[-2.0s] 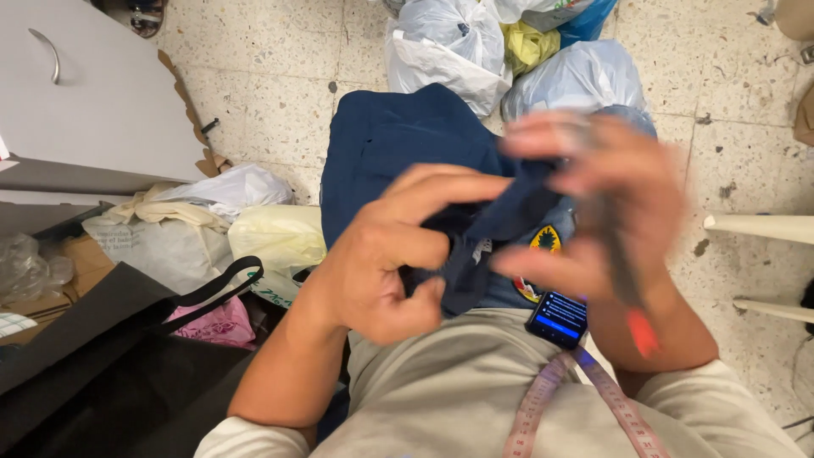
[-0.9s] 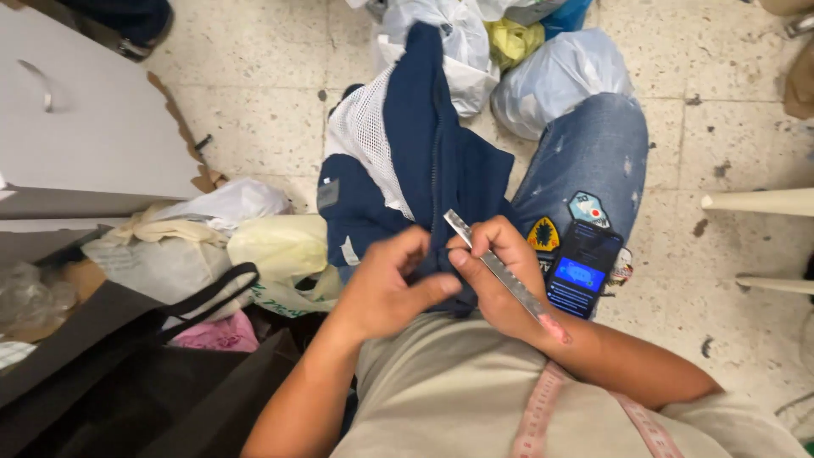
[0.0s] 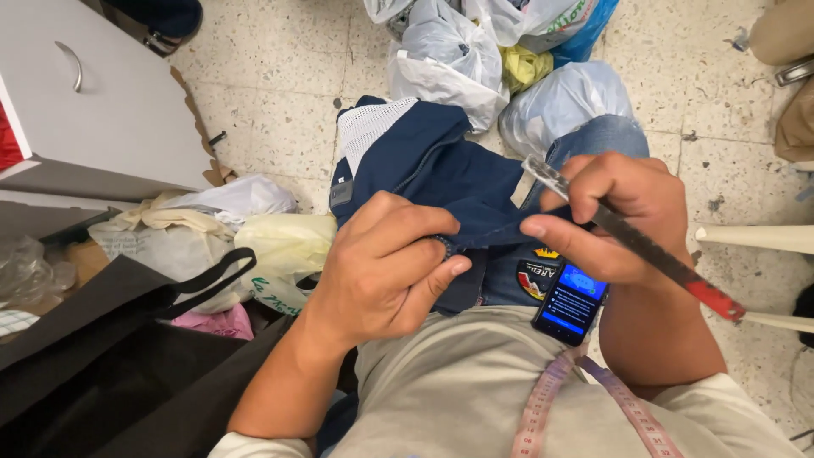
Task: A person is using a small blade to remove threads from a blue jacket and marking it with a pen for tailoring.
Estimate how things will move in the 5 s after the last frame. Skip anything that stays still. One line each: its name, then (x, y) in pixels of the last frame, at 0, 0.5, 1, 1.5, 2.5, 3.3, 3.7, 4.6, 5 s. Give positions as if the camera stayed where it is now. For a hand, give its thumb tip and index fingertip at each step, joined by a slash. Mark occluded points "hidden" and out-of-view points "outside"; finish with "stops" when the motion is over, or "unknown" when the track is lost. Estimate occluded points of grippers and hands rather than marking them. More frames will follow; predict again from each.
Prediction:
navy blue jacket: (432, 184) (425, 182) (424, 170) (421, 181) (430, 190) (415, 161) (431, 154) (443, 157) (443, 157)
thin metal blade with red end: (632, 239) (560, 269) (584, 256) (608, 264) (616, 317) (593, 213) (605, 289) (616, 294) (595, 289)
left hand: (463, 262)/(439, 265) (433, 307)/(386, 298) (439, 257)/(431, 249) (445, 269)/(424, 275) (425, 284)/(424, 278) (465, 226)/(466, 246) (501, 229)/(487, 249) (503, 265)/(472, 275) (498, 268)/(468, 278)
right hand: (522, 225)/(586, 224) (468, 267)/(523, 265) (493, 254)/(545, 249) (513, 254)/(569, 258) (506, 323)/(557, 311) (582, 222)/(543, 179) (559, 268)/(592, 260) (568, 277)/(590, 271) (535, 275)/(567, 272)

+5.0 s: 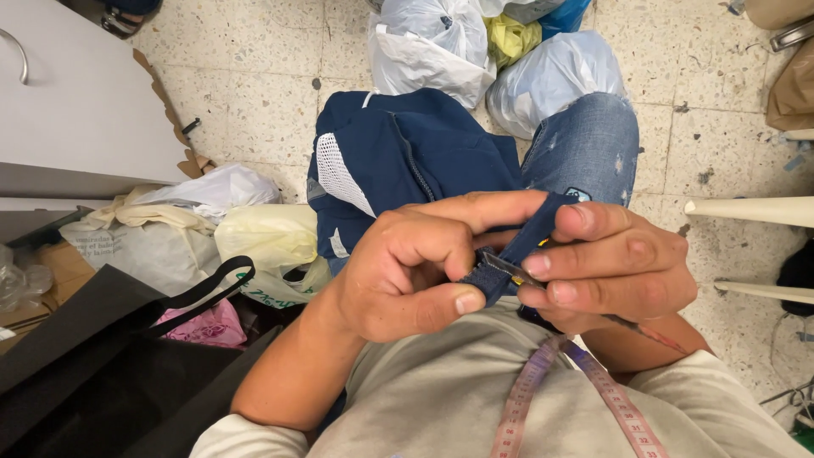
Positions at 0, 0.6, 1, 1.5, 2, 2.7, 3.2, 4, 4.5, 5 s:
navy blue jacket: (417, 163) (422, 166) (421, 165) (425, 166) (428, 168) (427, 161) (406, 169) (395, 161) (399, 168) (402, 166)
thin metal blade with red end: (585, 303) (584, 316) (576, 316) (579, 321) (595, 329) (667, 287) (549, 251) (477, 242) (556, 299) (545, 291)
left hand: (478, 292)/(448, 300) (464, 312)/(438, 307) (467, 315)/(443, 308) (456, 328)/(436, 321) (449, 339)/(440, 339) (440, 312)/(418, 301) (440, 257)/(422, 259) (430, 276)/(437, 282) (463, 259)/(476, 267) (472, 269)/(471, 289)
right hand: (522, 287)/(555, 284) (530, 303)/(554, 306) (524, 292)/(543, 303) (521, 303)/(544, 309) (540, 305)/(562, 319) (621, 302)/(641, 269) (447, 246)/(503, 238) (433, 216)/(432, 214) (523, 289)/(559, 280) (510, 284)/(539, 280)

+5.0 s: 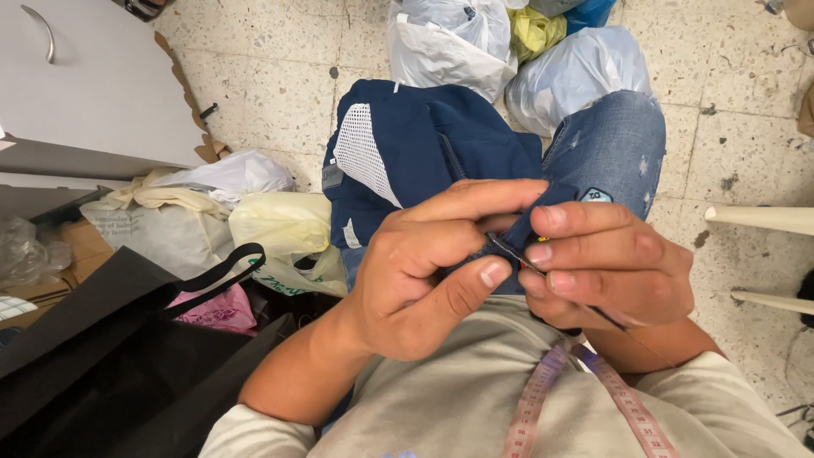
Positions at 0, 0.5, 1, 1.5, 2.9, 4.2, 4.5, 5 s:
navy blue jacket: (426, 155) (431, 155) (428, 150) (415, 148) (433, 168) (451, 168) stops
thin metal blade with red end: (566, 290) (630, 292) (603, 247) (554, 200) (592, 322) (607, 334) (625, 346) (607, 340)
left hand: (496, 264)/(491, 284) (499, 280)/(478, 301) (476, 259)/(447, 264) (477, 271)/(452, 270) (484, 291)/(461, 294) (483, 340)/(465, 332) (470, 349)/(459, 337) (471, 353)/(460, 339)
right hand: (530, 282)/(561, 279) (615, 290)/(649, 278) (504, 256)/(559, 250) (474, 193)/(508, 186) (526, 303)/(568, 311) (554, 326)/(582, 328) (569, 323)/(599, 340) (555, 320)/(585, 338)

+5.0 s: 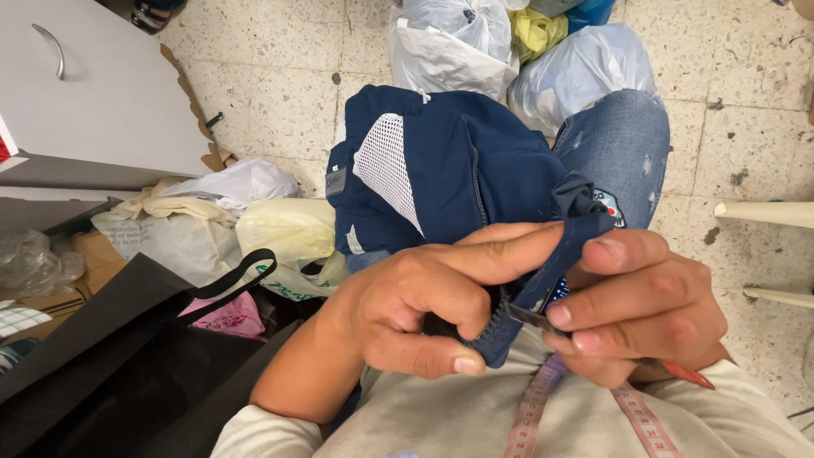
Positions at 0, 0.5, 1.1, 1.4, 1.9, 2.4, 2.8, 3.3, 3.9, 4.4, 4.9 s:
navy blue jacket: (448, 176) (448, 164) (463, 198) (454, 178) (469, 155) (467, 137) (457, 149) (452, 165) (455, 176) (470, 177) (470, 183)
thin metal blade with red end: (610, 347) (643, 207) (639, 190) (619, 163) (714, 103) (636, 290) (648, 314) (625, 310) (621, 333) (617, 341) (616, 361)
left hand: (472, 363)/(462, 347) (476, 282)/(451, 280) (468, 213)/(434, 239) (457, 235)/(437, 251) (475, 231)/(467, 244) (497, 214)/(491, 233) (516, 254)/(503, 268) (509, 275)/(496, 286) (498, 327)/(475, 325) (492, 344)/(483, 344) (482, 368)/(479, 369)
right hand: (558, 327)/(588, 345) (561, 233)/(599, 185) (511, 221)/(576, 194) (493, 179)/(550, 161) (704, 127)/(649, 105) (597, 267)/(591, 275) (613, 287)/(658, 293) (551, 288)/(598, 289) (565, 313)/(608, 325) (546, 312)/(592, 334) (542, 337)/(589, 358)

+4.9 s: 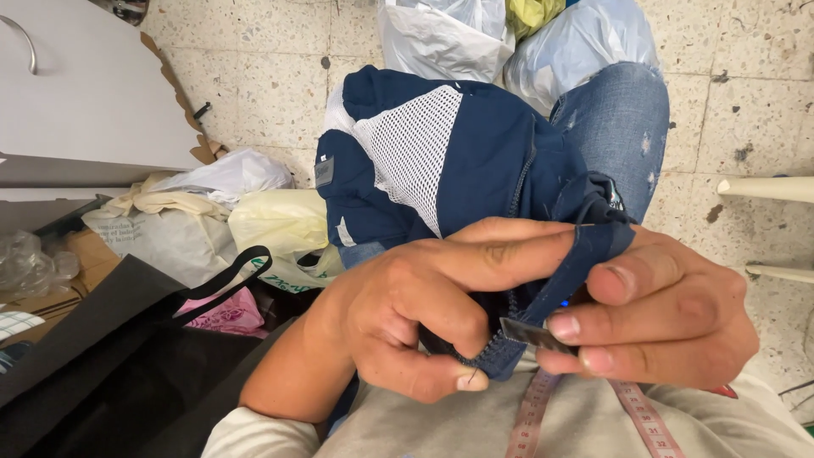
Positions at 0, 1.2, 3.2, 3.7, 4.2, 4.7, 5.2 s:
navy blue jacket: (458, 172) (455, 167) (428, 201) (423, 198) (420, 197) (430, 200) (435, 179)
thin metal blade with red end: (617, 360) (652, 358) (645, 196) (657, 246) (706, 284) (506, 187) (670, 175)
left hand: (472, 375)/(471, 371) (444, 378)/(452, 374) (392, 273)/(368, 267) unknown
right hand: (538, 335)/(588, 358) (576, 343)/(618, 353) (484, 176)/(571, 173) (608, 241)/(641, 222) (653, 260)/(695, 251) (436, 190)/(463, 185) (591, 163)/(632, 147)

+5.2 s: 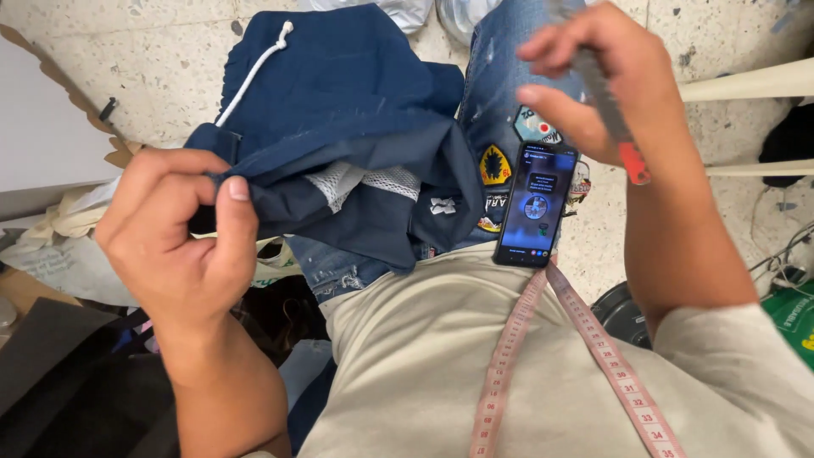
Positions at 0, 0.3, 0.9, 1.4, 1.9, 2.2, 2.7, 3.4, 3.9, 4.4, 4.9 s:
navy blue jacket: (343, 140) (356, 133) (364, 140) (239, 222) (181, 216) (379, 173) (323, 149) (330, 131) (336, 155) (347, 147) (331, 137)
thin metal blade with red end: (600, 89) (601, 233) (587, 250) (633, 228) (707, 182) (558, 187) (367, 235) (327, 252) (607, 235) (656, 222) (384, 250)
left hand: (230, 172)/(223, 215) (235, 153)/(228, 188) (217, 157)/(199, 205) (206, 145)/(191, 148) (307, 44)/(302, 16) (388, 142)/(375, 160) (283, 221)/(273, 244) (255, 217)/(243, 246) (267, 189)/(251, 223) (282, 191)/(267, 217) (298, 215)/(281, 243)
right hand: (517, 91)/(557, 64) (549, 254)/(587, 209) (539, 272)/(574, 227) (576, 241)/(609, 204) (640, 149)/(682, 145) (465, 234)/(501, 168) (314, 232)/(332, 224) (311, 228)/(294, 231) (582, 207)/(597, 215) (622, 185)/(633, 198) (357, 233)/(351, 236)

